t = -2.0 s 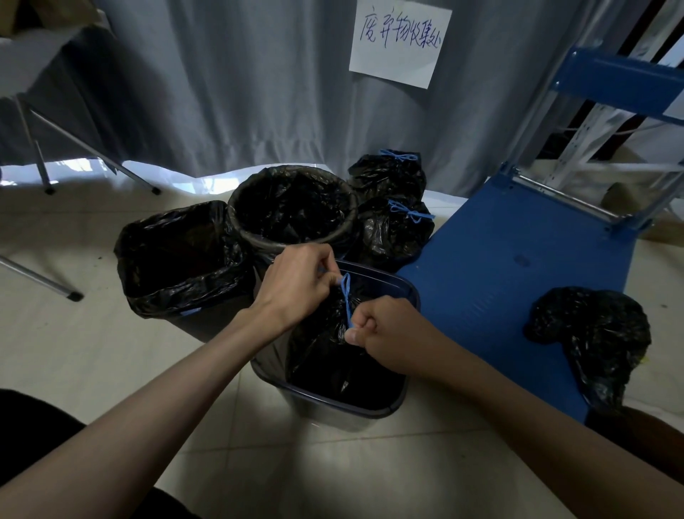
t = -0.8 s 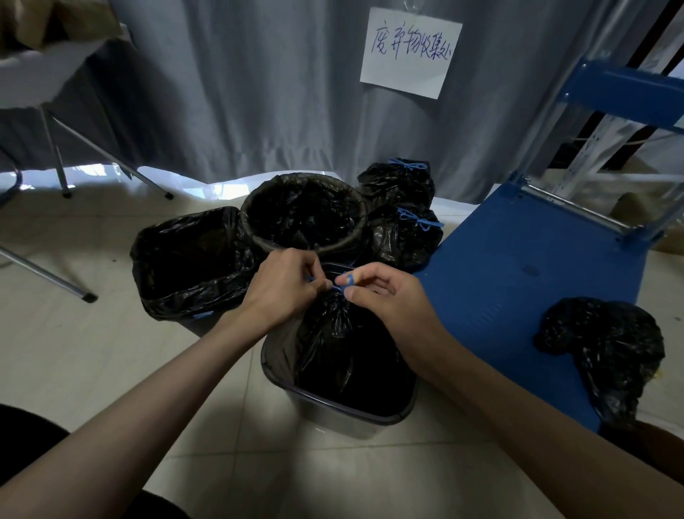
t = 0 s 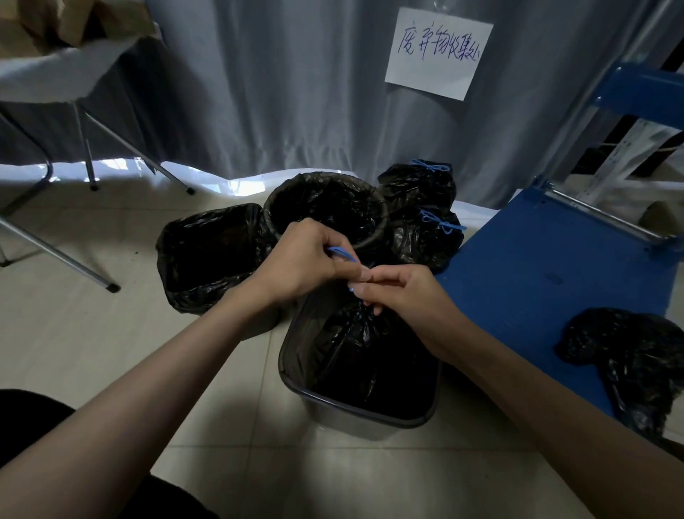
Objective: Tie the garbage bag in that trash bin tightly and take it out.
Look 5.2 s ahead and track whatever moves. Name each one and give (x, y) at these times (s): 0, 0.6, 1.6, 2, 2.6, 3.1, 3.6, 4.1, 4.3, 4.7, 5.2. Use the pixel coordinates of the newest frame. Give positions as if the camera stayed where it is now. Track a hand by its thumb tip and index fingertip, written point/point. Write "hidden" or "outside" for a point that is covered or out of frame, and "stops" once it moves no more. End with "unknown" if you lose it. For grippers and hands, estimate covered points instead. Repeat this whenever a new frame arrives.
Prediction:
left hand: (368, 273)/(358, 272) (380, 286)/(381, 276) (385, 295)/(374, 291) (390, 297)/(377, 296) (394, 308)/(384, 309) (379, 302)/(367, 300) (372, 299)/(371, 300) stops
right hand: (357, 288)/(351, 288) (388, 275)/(386, 273) (392, 268)/(384, 274) (396, 271)/(385, 273) (390, 286)/(382, 289) (379, 300)/(375, 270) (375, 305)/(382, 301) (373, 301)/(377, 308) (376, 298)/(383, 309) (379, 299)/(396, 310) (391, 293)/(393, 302)

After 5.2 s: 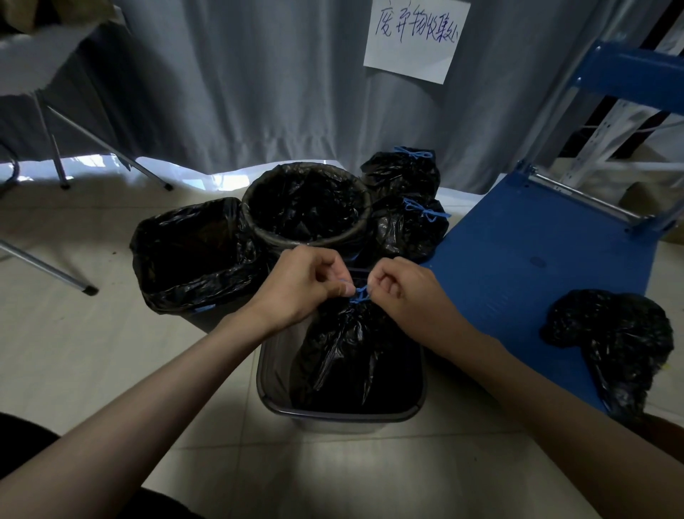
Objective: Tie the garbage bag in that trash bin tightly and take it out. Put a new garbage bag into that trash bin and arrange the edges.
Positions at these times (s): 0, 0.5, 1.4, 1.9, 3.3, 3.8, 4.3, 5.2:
filled black garbage bag with blue drawstring: (355, 360) (354, 358) (354, 360) (352, 302) (467, 193) (484, 181) (482, 188) (482, 188)
empty black garbage bag: (616, 341) (616, 341) (616, 341) (616, 341) (616, 341) (616, 341) (607, 338) (521, 268)
left hand: (353, 291)/(349, 288) (340, 280)/(333, 279) (326, 346)/(322, 327) (327, 248)/(335, 246) (424, 197)/(421, 186) (477, 191)/(473, 162) (571, 304)/(570, 279) (496, 212)/(499, 188)
right hand: (373, 284)/(376, 294) (366, 314)/(372, 323) (375, 319)/(370, 317) (381, 242)/(371, 252) (468, 198)/(466, 199) (509, 203)/(514, 184) (616, 319)/(628, 304) (521, 231)/(534, 200)

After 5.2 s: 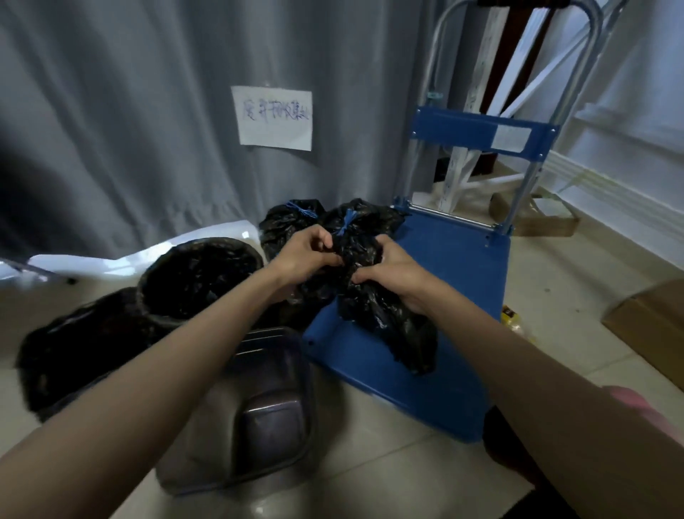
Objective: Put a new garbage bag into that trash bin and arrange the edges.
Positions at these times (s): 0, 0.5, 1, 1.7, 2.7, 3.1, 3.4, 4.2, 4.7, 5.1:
empty black garbage bag: (379, 300) (274, 343) (295, 386) (284, 433) (267, 426) (264, 425) (266, 423) (257, 417) (253, 407) (256, 407)
left hand: (337, 265)/(328, 250) (153, 325)/(139, 310) (223, 367)/(226, 342) (221, 325)/(220, 347) (190, 364)/(184, 363) (207, 358)/(195, 370) (194, 365)/(171, 367) (168, 361)/(160, 354) (150, 364)/(176, 343) (159, 378)/(182, 356)
right hand: (351, 279)/(359, 252) (282, 285)/(275, 291) (203, 322)/(207, 331) (211, 397)/(217, 385) (271, 354)/(268, 351) (274, 347)/(274, 343) (281, 343)/(274, 334) (308, 339)/(286, 346) (298, 339)/(282, 323) (296, 340)/(286, 321)

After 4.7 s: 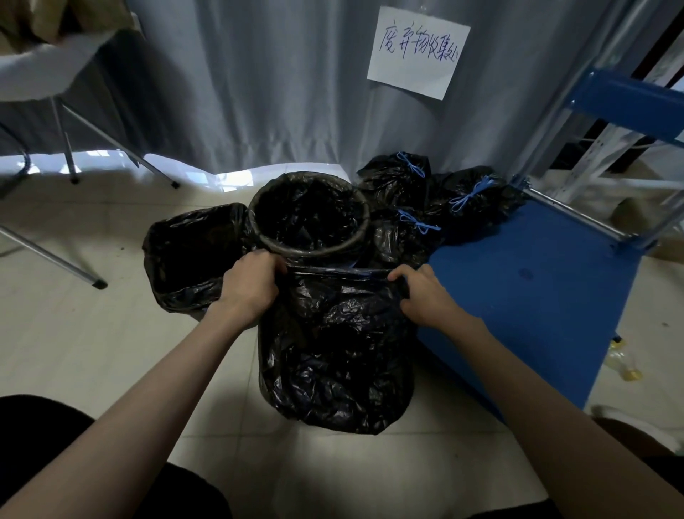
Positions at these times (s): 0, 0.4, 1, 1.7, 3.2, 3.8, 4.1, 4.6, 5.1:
empty black garbage bag: (337, 348) (337, 348) (351, 356) (344, 344) (335, 357) (331, 354) (324, 359) (326, 363) (311, 376)
translucent gray rectangular trash bin: (302, 395) (302, 395) (302, 395) (373, 393) (335, 431) (358, 447) (353, 442) (365, 441) (343, 456)
left hand: (265, 281)/(288, 268) (268, 296)/(287, 282) (330, 287)/(340, 265) (300, 289)/(293, 283) (343, 451)/(309, 436) (372, 417)/(366, 404) (395, 421)/(378, 391) (398, 416)/(390, 407) (381, 411)/(354, 404)
right hand: (405, 299)/(389, 278) (400, 299)/(389, 277) (403, 320)/(414, 306) (424, 328)/(428, 323) (389, 440)/(396, 440) (416, 357)/(421, 323) (398, 375)/(392, 371) (420, 409)/(415, 401) (382, 374)/(383, 374)

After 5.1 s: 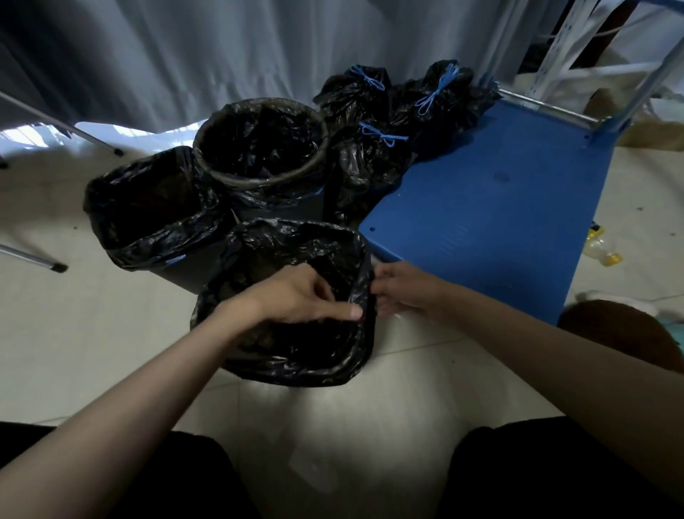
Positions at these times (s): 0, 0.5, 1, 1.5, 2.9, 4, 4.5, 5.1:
empty black garbage bag: (289, 300) (279, 308) (284, 302) (293, 299) (293, 293) (290, 281) (288, 281) (279, 285)
translucent gray rectangular trash bin: (291, 308) (281, 317) (286, 312) (295, 309) (295, 304) (299, 306) (289, 297) (280, 296)
left hand: (364, 315)/(337, 317) (364, 322)/(350, 314) (351, 342)/(348, 324) (385, 312)/(366, 297) (368, 344)/(356, 320) (361, 314)/(347, 317) (312, 349)/(319, 324) (360, 322)/(345, 323)
right hand: (363, 288)/(365, 288) (362, 272)/(365, 268) (387, 298)/(385, 295) (379, 264)/(368, 270) (386, 278)/(390, 265) (391, 262)/(392, 258) (378, 281)/(371, 277) (368, 256)/(358, 248)

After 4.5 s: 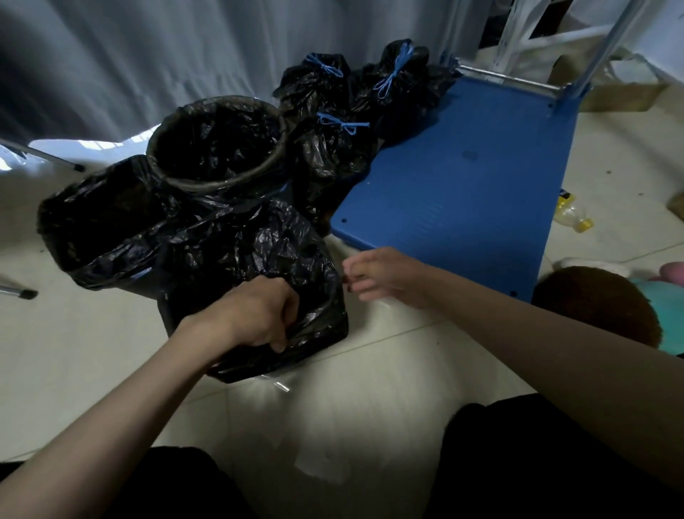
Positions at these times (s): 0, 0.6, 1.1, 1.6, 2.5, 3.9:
empty black garbage bag: (253, 284) (244, 288) (260, 284) (270, 287) (244, 293) (141, 258)
translucent gray rectangular trash bin: (256, 300) (246, 299) (261, 295) (271, 294) (247, 303) (148, 270)
left hand: (286, 349)/(290, 323) (331, 317)/(315, 320) (341, 303)/(324, 314) (234, 312)/(234, 274) (220, 360)/(214, 359) (234, 249)/(214, 207)
right hand: (348, 273)/(343, 269) (336, 248)/(326, 242) (339, 233)/(330, 224) (305, 304)/(302, 279) (340, 309)/(323, 297) (246, 146)/(270, 135)

